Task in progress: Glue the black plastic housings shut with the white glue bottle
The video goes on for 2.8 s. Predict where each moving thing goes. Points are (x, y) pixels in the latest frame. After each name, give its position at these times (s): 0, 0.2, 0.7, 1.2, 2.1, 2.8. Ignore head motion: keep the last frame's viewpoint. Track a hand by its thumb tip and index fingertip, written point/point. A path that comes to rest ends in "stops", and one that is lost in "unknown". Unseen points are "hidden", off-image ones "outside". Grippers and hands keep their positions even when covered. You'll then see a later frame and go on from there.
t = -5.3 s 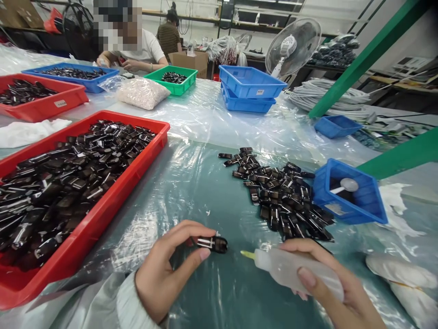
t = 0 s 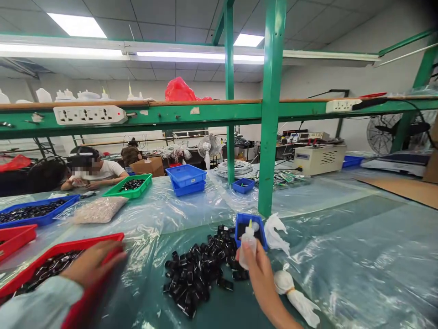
white glue bottle: (248, 247) (253, 244) (246, 246) (226, 277) (247, 261) (234, 271)
left hand: (145, 261)/(143, 252) (203, 257)/(204, 243) (220, 255)/(221, 246) (175, 305)/(184, 284) (225, 267)/(226, 270) outside/(188, 323)
right hand: (243, 241)/(239, 247) (254, 238)/(245, 239) (240, 242)/(236, 246) (222, 270)/(219, 279) (242, 255)/(238, 254) (230, 265)/(226, 263)

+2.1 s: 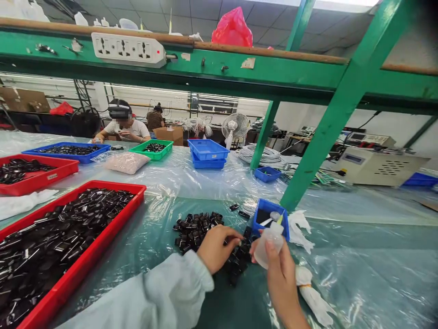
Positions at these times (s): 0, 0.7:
white glue bottle: (269, 245) (252, 249)
left hand: (239, 242)/(240, 245) (188, 276)/(196, 273)
right hand: (266, 238)/(258, 236) (249, 243)/(243, 240)

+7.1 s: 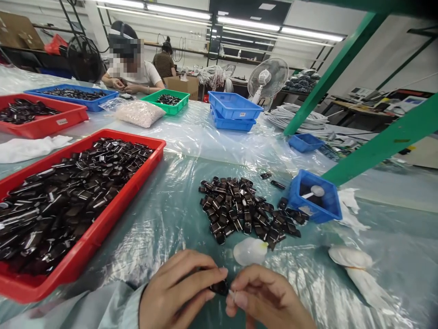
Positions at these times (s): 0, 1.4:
left hand: (209, 287)/(227, 273) (221, 243)/(219, 226)
right hand: (232, 289)/(233, 289) (293, 271)/(312, 233)

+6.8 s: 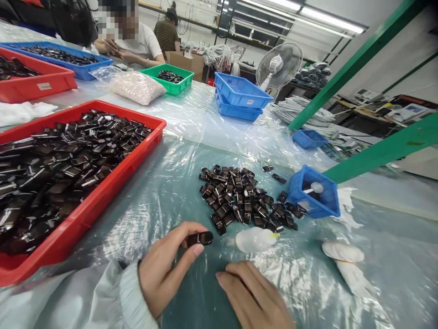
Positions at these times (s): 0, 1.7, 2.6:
left hand: (199, 243)/(207, 234) (172, 197)/(171, 178) (207, 221)/(216, 218)
right hand: (218, 299)/(214, 281) (267, 240)/(274, 216) (249, 241)/(245, 228)

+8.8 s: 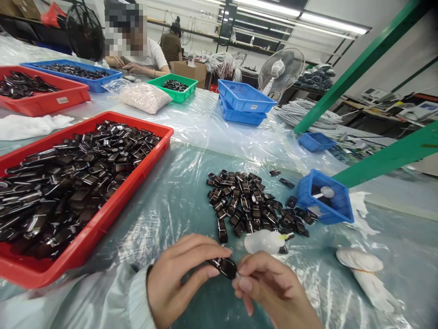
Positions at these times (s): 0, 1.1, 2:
left hand: (216, 266)/(233, 254) (160, 200)/(162, 176) (206, 236)/(217, 229)
right hand: (241, 277)/(243, 275) (307, 248)/(303, 242) (259, 251)/(261, 237)

